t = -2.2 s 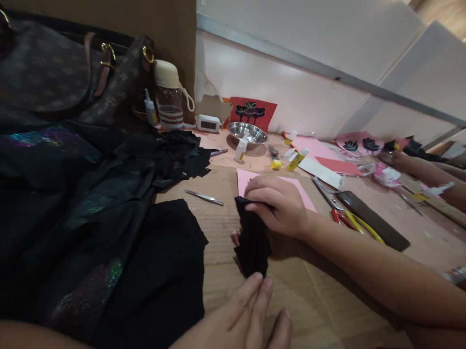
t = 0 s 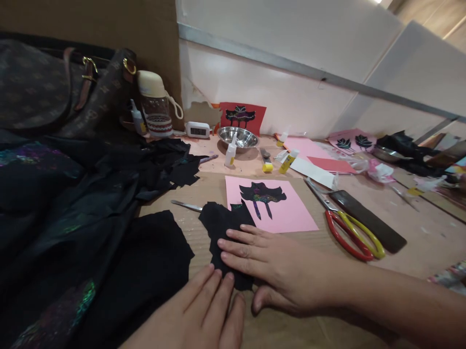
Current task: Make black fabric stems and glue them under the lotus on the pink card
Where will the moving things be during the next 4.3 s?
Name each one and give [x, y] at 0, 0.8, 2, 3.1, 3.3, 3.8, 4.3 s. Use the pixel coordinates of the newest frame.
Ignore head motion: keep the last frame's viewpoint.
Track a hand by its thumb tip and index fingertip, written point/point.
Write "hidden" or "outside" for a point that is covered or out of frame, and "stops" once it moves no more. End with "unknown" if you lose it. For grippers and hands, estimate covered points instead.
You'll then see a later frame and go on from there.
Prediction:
black fabric scrap: [227, 236] [234, 235] [239, 231] [230, 231] [234, 231] [234, 237] [233, 238]
metal tweezers: [189, 207] [189, 207] [260, 167] [250, 168] stops
right hand: [247, 321]/[220, 258] outside/[224, 308] [261, 320]/[228, 290] [263, 340]/[220, 273] [265, 343]/[221, 272] outside/[243, 329] outside/[265, 337]

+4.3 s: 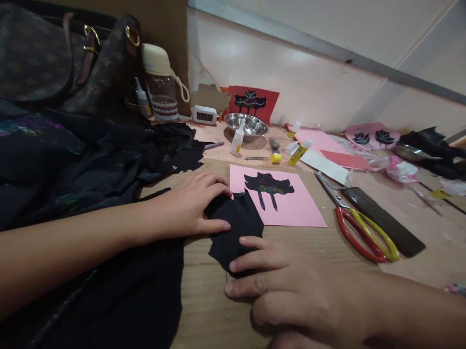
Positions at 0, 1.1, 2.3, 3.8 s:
black fabric scrap: [234, 227] [234, 229] [256, 216] [251, 241]
narrow pink paper strip: hidden hidden [244, 210] [241, 241]
left hand: [227, 225]/[229, 201] [224, 203]/[226, 175] [248, 190]/[233, 221] [252, 233]/[240, 244]
right hand: outside/[262, 329] [251, 321]/[251, 286] [256, 190]/[259, 192] [241, 221]/[243, 217]

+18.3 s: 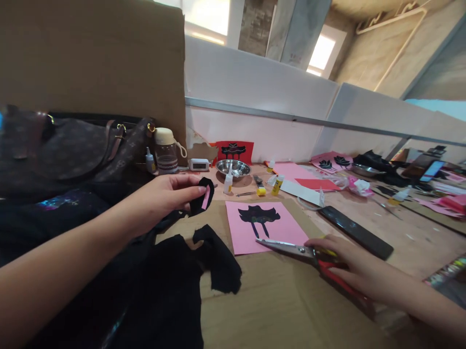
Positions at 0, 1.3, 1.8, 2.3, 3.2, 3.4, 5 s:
small black fabric cutting: [202, 196] [166, 161] [199, 111] [288, 98] [265, 141] [260, 134] [219, 101]
narrow pink paper strip: [206, 198] [170, 165] [202, 115] [293, 96] [269, 138] [263, 132] [228, 100]
scissors with red and yellow handles: [312, 254] [316, 248] hidden hidden [295, 135] [292, 131] hidden
left hand: [213, 190]/[209, 190] [183, 160]/[172, 155] [217, 103]/[203, 112] [300, 73]/[277, 95] [271, 139]/[269, 148] [269, 123]/[265, 136] [229, 93]/[229, 106]
right hand: [322, 263]/[304, 246] [318, 240]/[298, 227] unknown

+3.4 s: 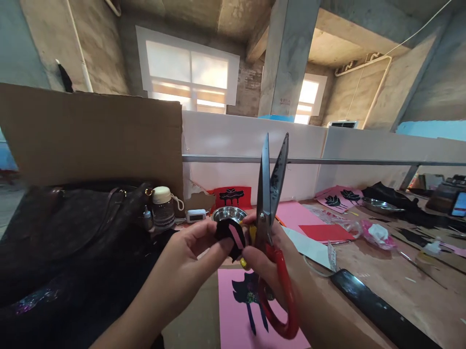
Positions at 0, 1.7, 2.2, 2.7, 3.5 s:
small black fabric cutting: [232, 238] [188, 217] [187, 217] [186, 216] [183, 221]
narrow pink paper strip: [236, 237] [196, 215] [195, 215] [195, 215] [189, 218]
scissors with red and yellow handles: [265, 233] hidden hidden [225, 267] [236, 261]
left hand: [237, 235]/[239, 237] [195, 214]/[199, 216] [196, 215]/[200, 216] [194, 214]/[197, 217] [200, 217]/[202, 218]

